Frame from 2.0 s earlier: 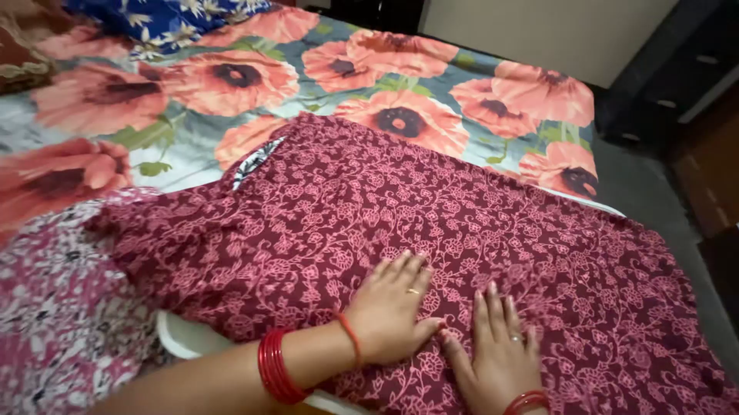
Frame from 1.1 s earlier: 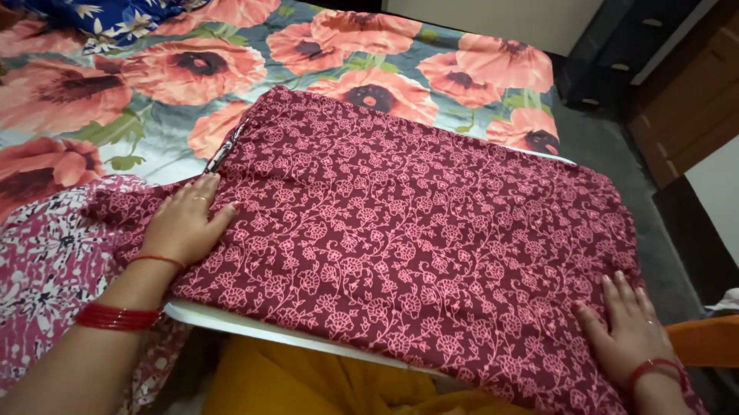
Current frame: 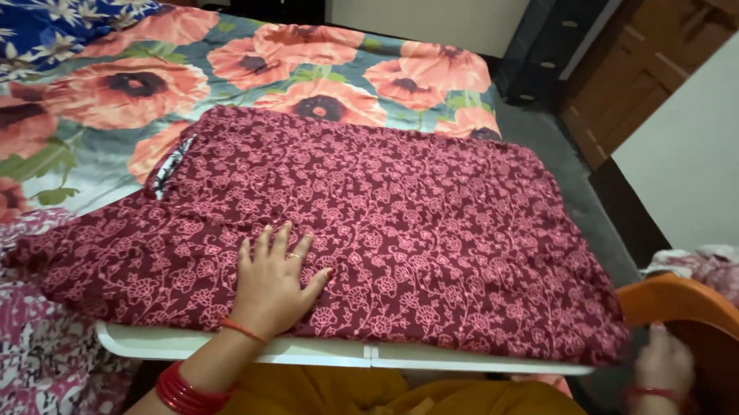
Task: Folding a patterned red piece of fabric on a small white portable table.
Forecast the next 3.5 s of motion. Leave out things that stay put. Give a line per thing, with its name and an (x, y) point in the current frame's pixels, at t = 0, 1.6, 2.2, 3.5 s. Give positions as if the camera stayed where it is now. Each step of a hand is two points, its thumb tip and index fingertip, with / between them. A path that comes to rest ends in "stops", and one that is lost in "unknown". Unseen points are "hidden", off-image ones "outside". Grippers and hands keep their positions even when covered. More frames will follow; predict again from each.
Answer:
maroon garment with pink floral pattern: (352, 236) (352, 236) (357, 223) (370, 238)
left hand: (326, 271)/(310, 231) (212, 224)/(185, 198) (99, 219)/(47, 205) (310, 255)/(294, 219)

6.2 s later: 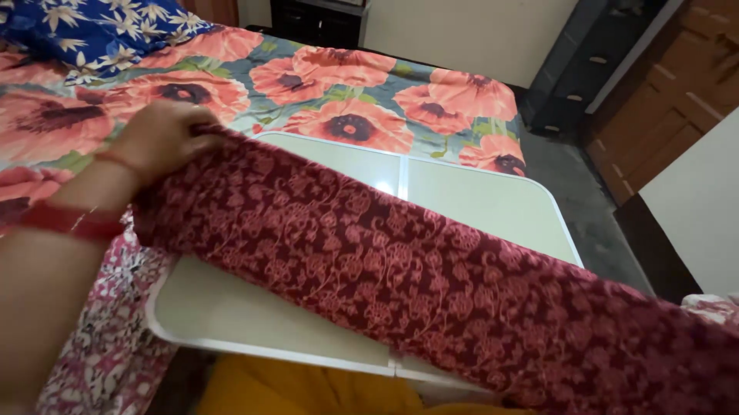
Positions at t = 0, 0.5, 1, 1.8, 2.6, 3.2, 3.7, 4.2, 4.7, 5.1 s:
maroon garment with pink floral pattern: (410, 277) (421, 270) (405, 264) (398, 246) (399, 245) (385, 229) (379, 232) (379, 234) (379, 232) (385, 232)
left hand: (221, 143)/(214, 128) (278, 151)/(279, 148) (256, 150)/(256, 140) (268, 180)/(244, 158) (235, 170)/(212, 158) (281, 189)/(266, 164) stops

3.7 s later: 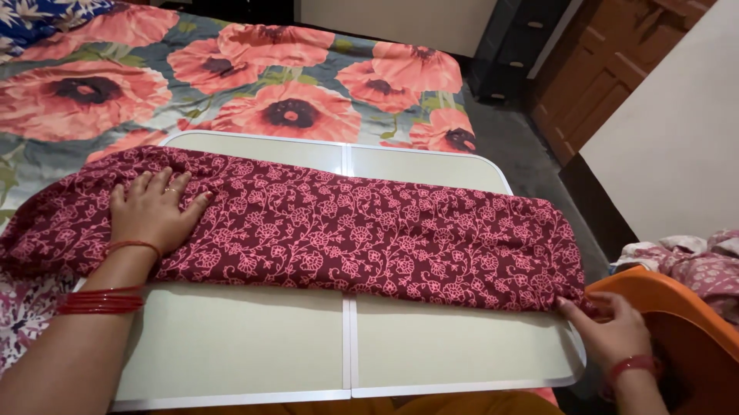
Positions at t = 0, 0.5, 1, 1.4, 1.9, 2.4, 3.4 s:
left hand: (205, 198)/(184, 172) (205, 198)/(185, 172) (208, 198)/(187, 174) (211, 199)/(189, 174) (208, 192)/(167, 172) (384, 227)/(370, 194) (184, 177)/(155, 157)
right hand: (566, 304)/(593, 302) (648, 308)/(650, 315) (601, 303)/(596, 291) (617, 312)/(631, 308) (393, 250)/(416, 214) (395, 253)/(415, 215) (503, 231)/(525, 207)

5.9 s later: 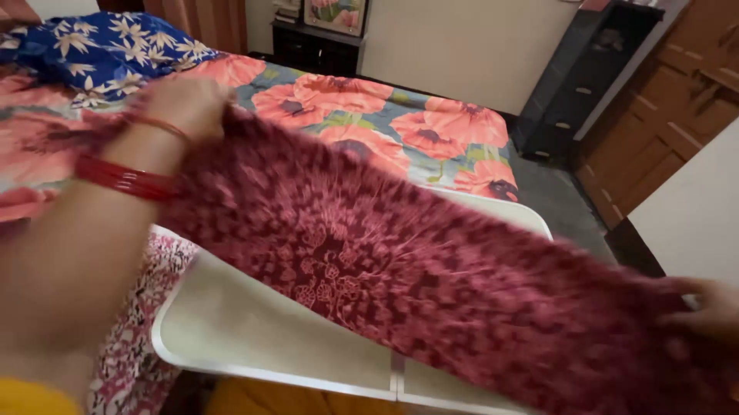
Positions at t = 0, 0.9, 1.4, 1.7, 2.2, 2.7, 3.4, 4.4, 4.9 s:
maroon garment with pink floral pattern: (404, 265) (409, 280) (387, 268) (391, 272) (404, 277) (407, 273) (409, 276) (420, 275) (413, 265)
left hand: (212, 124)/(223, 111) (213, 193)/(205, 214) (152, 183)/(151, 181) (204, 193)/(204, 180) (262, 253)/(265, 244) (259, 250)/(265, 241) (247, 262)/(253, 251) (192, 235)/(195, 223) (251, 215)/(264, 197)
right hand: (653, 307)/(662, 265) (672, 369)/(680, 371) (664, 390)/(646, 375) (669, 400)/(683, 379) (589, 395)/(589, 376) (599, 401)/(601, 382) outside/(595, 393) (461, 302)/(484, 271) (462, 305)/(486, 274)

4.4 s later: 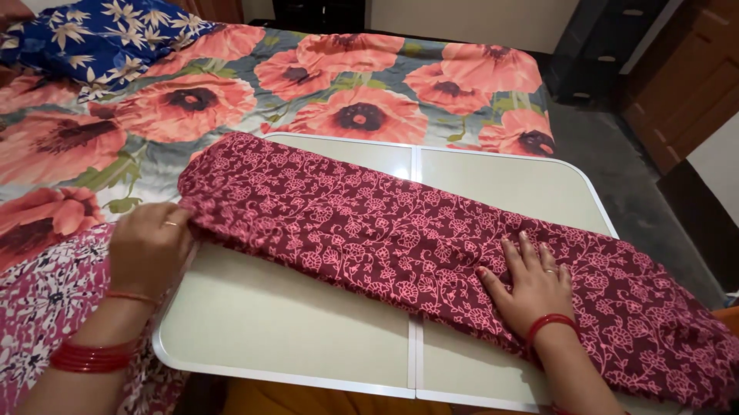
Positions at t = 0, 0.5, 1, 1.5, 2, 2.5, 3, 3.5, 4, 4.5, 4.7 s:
left hand: (186, 224)/(188, 211) (245, 198)/(257, 176) (477, 260)/(469, 213) (395, 227)/(387, 187) (295, 189)/(286, 160) (300, 181)/(278, 150) (410, 241)/(396, 197) (383, 219)/(366, 182) (380, 212)/(358, 179) (365, 216)/(349, 180) (308, 196)/(297, 167)
right hand: (483, 272)/(508, 236) (484, 275)/(511, 239) (485, 276)/(510, 237) (484, 280)/(508, 241) (482, 282)/(506, 242) (476, 282)/(506, 241) (491, 274)/(517, 239) (614, 284)/(634, 265) (536, 265)/(581, 225) (428, 258)/(447, 214) (469, 255)/(486, 215)

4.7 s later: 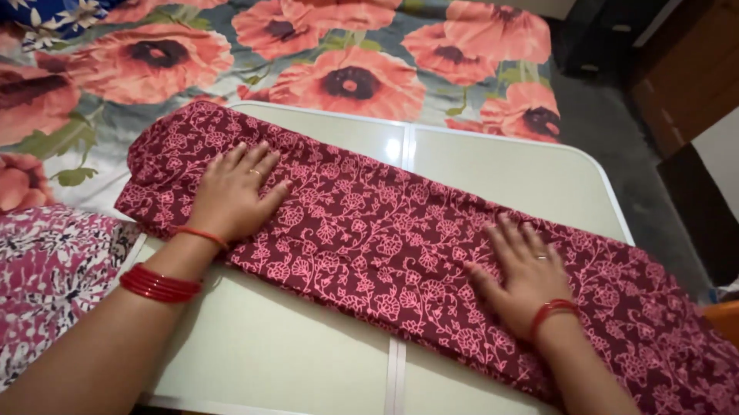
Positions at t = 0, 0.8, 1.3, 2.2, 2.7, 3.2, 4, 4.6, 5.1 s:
left hand: (293, 189)/(280, 153) (461, 309)/(455, 308) (468, 325)/(460, 322) (475, 327)/(467, 320) (468, 326)/(462, 325) (461, 297)/(453, 295) (464, 313)/(460, 306) (473, 333)/(469, 327) (464, 307)/(465, 299)
right hand: (471, 265)/(491, 219) (498, 269)/(528, 228) (499, 268)/(528, 227) (498, 268)/(529, 227) (499, 268)/(529, 227) (502, 271)/(527, 232) (448, 346)/(479, 272) (452, 353)/(484, 272) (443, 355)/(479, 270)

